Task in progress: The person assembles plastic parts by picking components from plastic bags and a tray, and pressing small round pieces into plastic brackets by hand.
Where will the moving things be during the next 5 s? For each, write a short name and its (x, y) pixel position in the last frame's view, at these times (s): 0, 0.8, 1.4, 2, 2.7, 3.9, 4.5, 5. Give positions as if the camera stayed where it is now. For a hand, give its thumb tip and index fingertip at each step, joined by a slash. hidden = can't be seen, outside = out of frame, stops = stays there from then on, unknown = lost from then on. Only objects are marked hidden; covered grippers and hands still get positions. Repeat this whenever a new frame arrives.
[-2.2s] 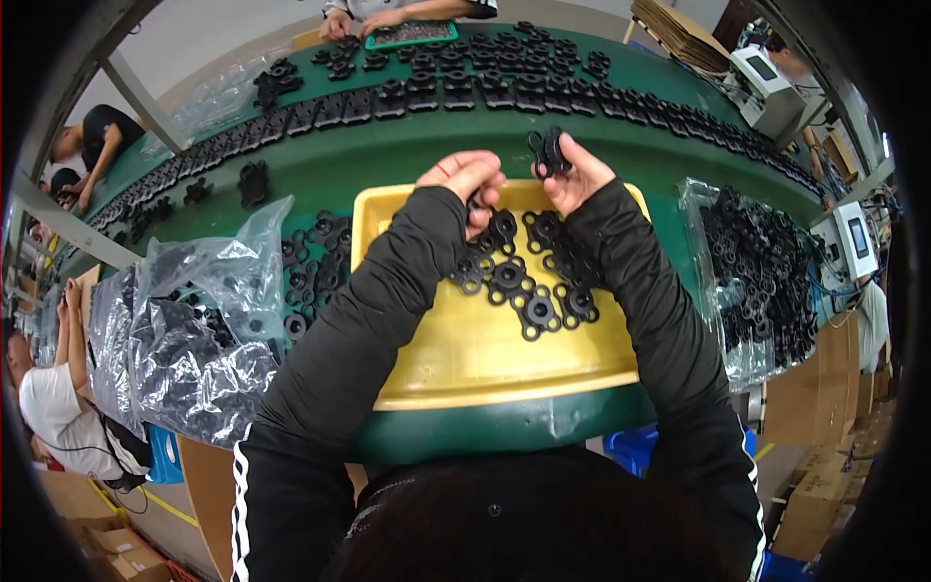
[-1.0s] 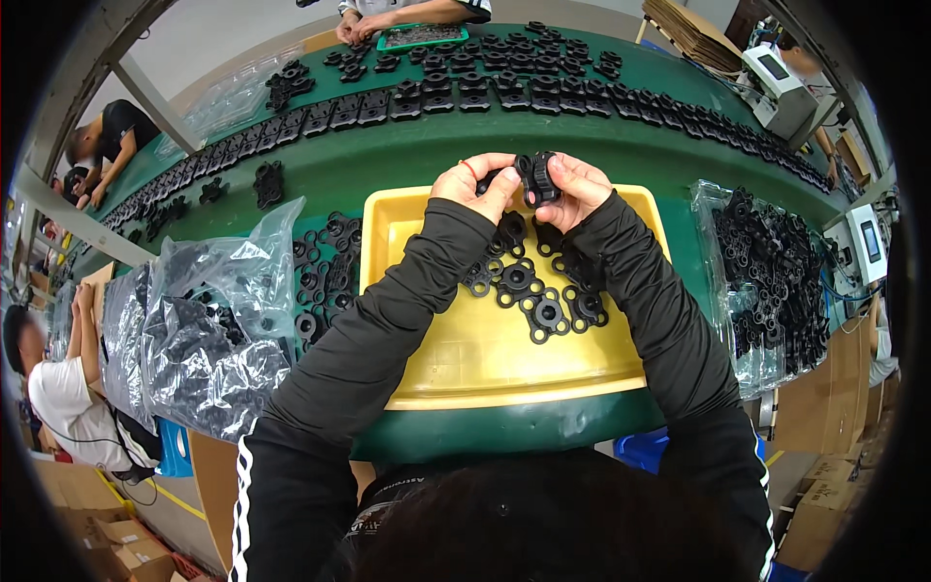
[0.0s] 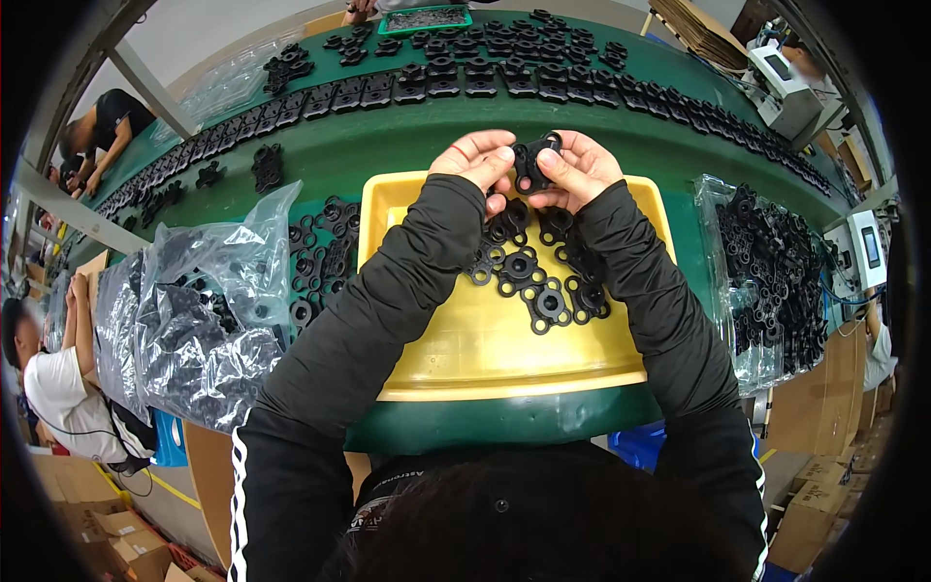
black plastic four-lobed bracket: (535, 164) (570, 149) (531, 167) (534, 170) (528, 170) (533, 165) (529, 161) (519, 171)
left hand: (505, 155)/(508, 144) (491, 141)/(494, 134) (504, 154)/(504, 145) (503, 159)/(503, 149) (503, 158)/(502, 149) (498, 167)/(503, 154) (494, 156)/(499, 144) (491, 157)/(497, 148)
right hand: (546, 156)/(542, 142) (572, 138)/(563, 135) (547, 160)/(533, 156) (540, 171)/(535, 159) (532, 173)/(532, 162) (529, 185)/(555, 159) (527, 185)/(535, 137) (523, 194)/(538, 158)

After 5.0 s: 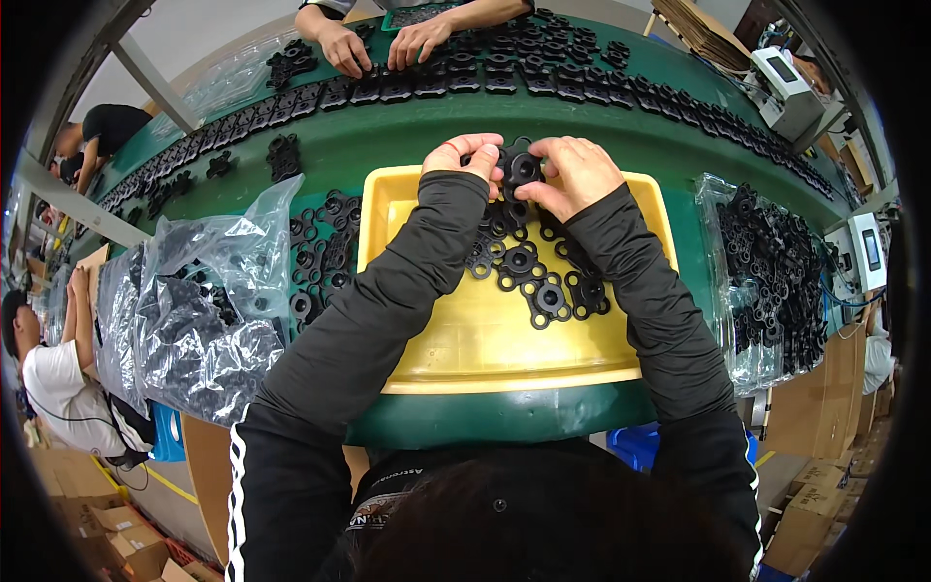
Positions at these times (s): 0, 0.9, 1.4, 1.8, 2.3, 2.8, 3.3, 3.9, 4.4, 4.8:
black plastic four-lobed bracket: (519, 166) (519, 157) (520, 151) (527, 150) (543, 149) (553, 148) (535, 163) (543, 151) (524, 160) (574, 158)
left hand: (492, 151)/(498, 143) (494, 147)/(498, 135) (497, 140)/(498, 126) (491, 139)/(493, 126) (574, 206)/(573, 198) (525, 145)/(519, 142) (517, 142)/(521, 158) (495, 133)/(500, 134) (496, 148)/(499, 137) (544, 141)/(552, 149)
right hand: (523, 188)/(538, 153) (511, 181)/(553, 185) (508, 183)/(544, 193) (535, 137)/(527, 154) (564, 139)/(535, 156) (559, 136)/(546, 134) (536, 155)/(530, 145) (549, 149)/(547, 134) (539, 161)/(528, 145) (592, 139)/(579, 137)

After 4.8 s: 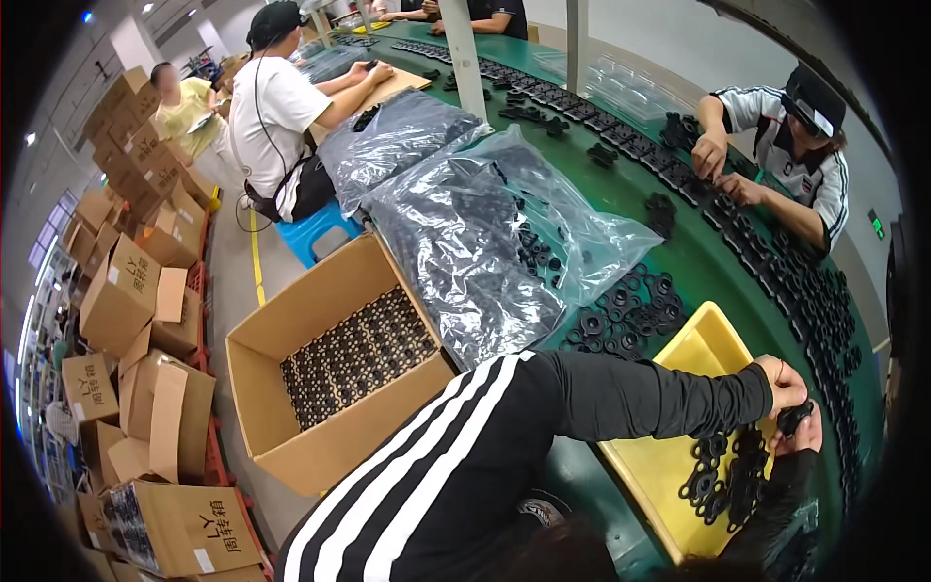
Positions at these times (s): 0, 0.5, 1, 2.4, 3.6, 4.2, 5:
black plastic four-lobed bracket: (793, 418) (795, 405) (791, 409) (780, 403) (785, 397) (817, 406) hidden
black plastic four-lobed bracket: (745, 438) (745, 438) (745, 438) (745, 438) (745, 438) (745, 438) (734, 407)
handful of small round black pieces: hidden hidden hidden hidden hidden (750, 381) (766, 359)
left hand: (796, 394)/(794, 401) (788, 384)/(795, 371) (787, 384)/(792, 379) (767, 351)/(767, 362) (783, 376)/(782, 368) (765, 375)/(779, 354) (774, 314)/(769, 329)
right hand: (808, 416)/(802, 405) (795, 411)/(804, 397) (796, 413)/(806, 398) (784, 408)/(784, 394) (795, 408)/(797, 384) (824, 409)/(825, 398) (733, 409)/(743, 422)

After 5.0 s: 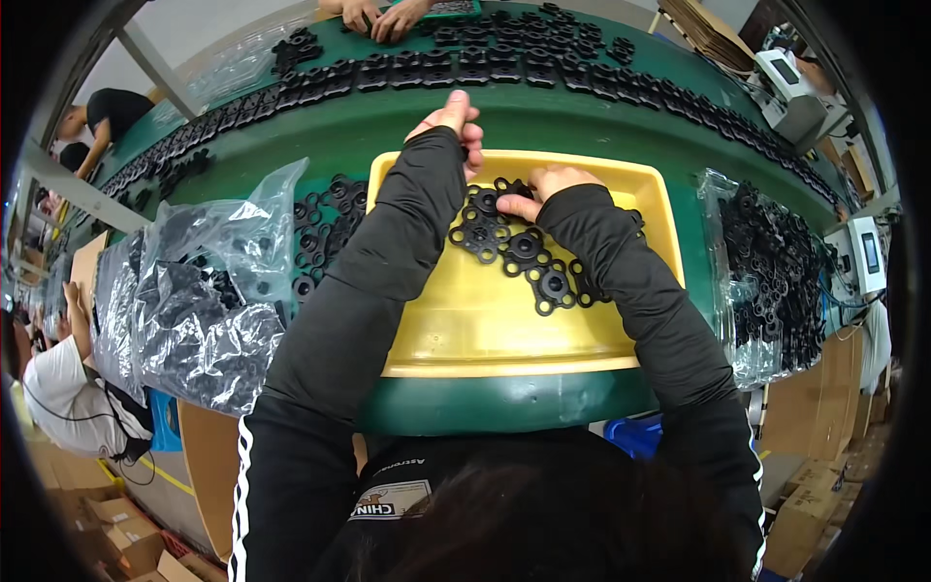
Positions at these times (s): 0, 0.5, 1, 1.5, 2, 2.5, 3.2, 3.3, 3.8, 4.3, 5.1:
black plastic four-lobed bracket: (516, 198) (519, 198) (547, 141) (546, 139) (540, 143) (551, 142) (541, 148) (536, 150) (550, 146) (545, 147) (592, 116)
handful of small round black pieces: (489, 137) (489, 117) (503, 117) hidden hidden hidden (503, 123) (506, 124) hidden hidden hidden
left hand: (453, 97)/(468, 112) (471, 110)/(479, 103) (495, 123)/(499, 108) (522, 132)/(515, 112) (508, 132)/(501, 118) (510, 144)/(505, 126) (496, 129)/(496, 111) (500, 133)/(501, 114) (527, 139)/(530, 124) (519, 138)/(500, 115) (275, 268)/(285, 255)
right hand: (515, 202)/(542, 197) (512, 203)/(535, 187) (562, 132)/(552, 111) (561, 136)/(542, 128) (550, 144)/(541, 133) (544, 139)/(545, 129) (551, 142)/(545, 124) (547, 145)/(540, 127) (562, 139)/(551, 123) (556, 146)/(551, 125) (600, 110)/(593, 107)

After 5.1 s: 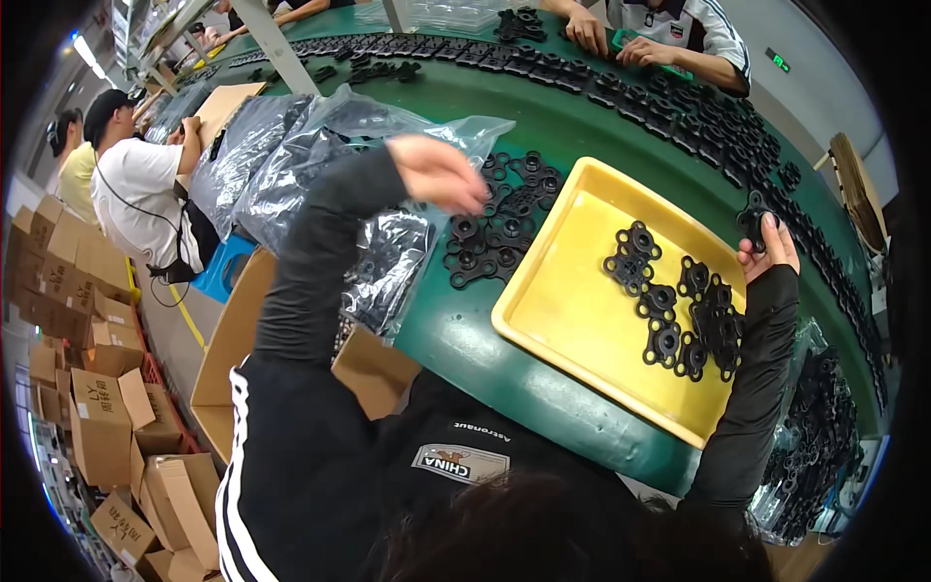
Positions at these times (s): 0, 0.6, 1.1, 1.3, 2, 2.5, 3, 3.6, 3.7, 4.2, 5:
black plastic four-lobed bracket: (756, 221) (735, 226) (741, 225) (740, 221) (735, 221) (730, 217) (742, 223) (743, 221) (742, 219) (722, 224) (720, 226)
handful of small round black pieces: hidden hidden hidden hidden hidden hidden (363, 148) (647, 138) (690, 170) (678, 209) (682, 199)
left hand: (461, 193)/(476, 187) (409, 127)/(391, 113) (422, 130)/(400, 123) (431, 140)/(412, 128) (454, 163)/(444, 147) (418, 124)/(414, 130) (350, 134)/(356, 132) (656, 112)/(668, 113) (699, 147)/(707, 155) (692, 187)/(701, 192) (705, 202)/(708, 191)
right hand: (766, 220)/(761, 214) (746, 222)/(743, 220) (751, 221)/(748, 217) (750, 219)/(747, 215) (742, 218)/(745, 214) (739, 220)/(744, 215) (755, 219)/(747, 216) (752, 220)/(744, 212) (754, 219)/(746, 212) (736, 220)/(726, 207) (733, 225)/(720, 214)

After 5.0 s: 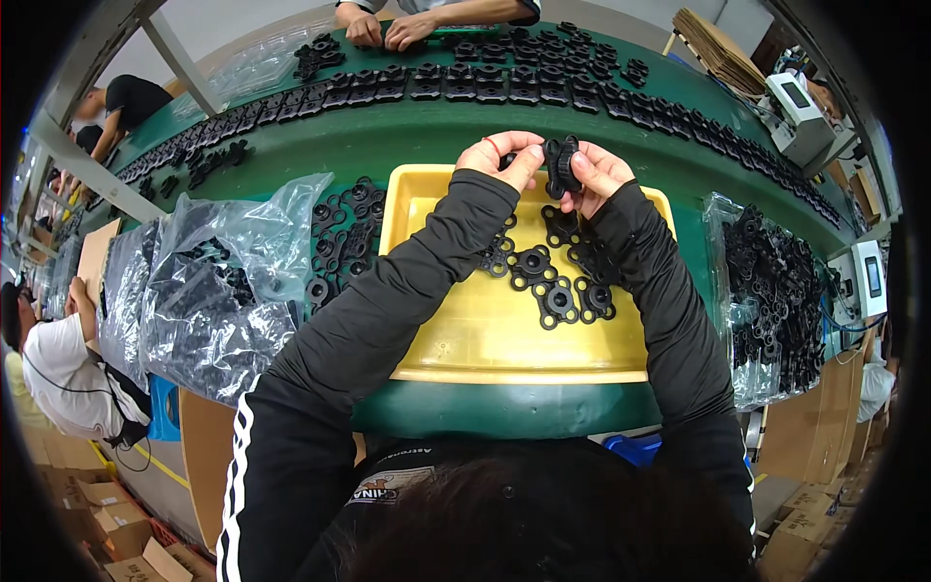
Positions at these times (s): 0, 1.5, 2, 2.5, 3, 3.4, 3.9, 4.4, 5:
black plastic four-lobed bracket: (560, 166) (558, 161) (572, 162) (568, 157) (559, 167) (561, 169) (556, 168) (552, 169) (718, 153)
handful of small round black pieces: (508, 162) (512, 175) (514, 184) (510, 172) (516, 187) (520, 190) (511, 187) (495, 163) (474, 165)
left hand: (532, 152)/(534, 139) (517, 148)/(523, 139) (516, 156)/(532, 155) (508, 142)/(523, 137) (531, 155)/(536, 151) (541, 155)/(541, 155) (528, 157)/(531, 147) (521, 158)/(527, 139) (493, 138)/(510, 135)
right hand: (574, 158)/(557, 153) (570, 155)/(560, 148) (584, 143)/(554, 144) (577, 155)/(571, 141) (569, 162)/(560, 143) (575, 163)/(562, 148) (566, 164)/(560, 147) (556, 171)/(555, 148) (727, 158)/(713, 156)

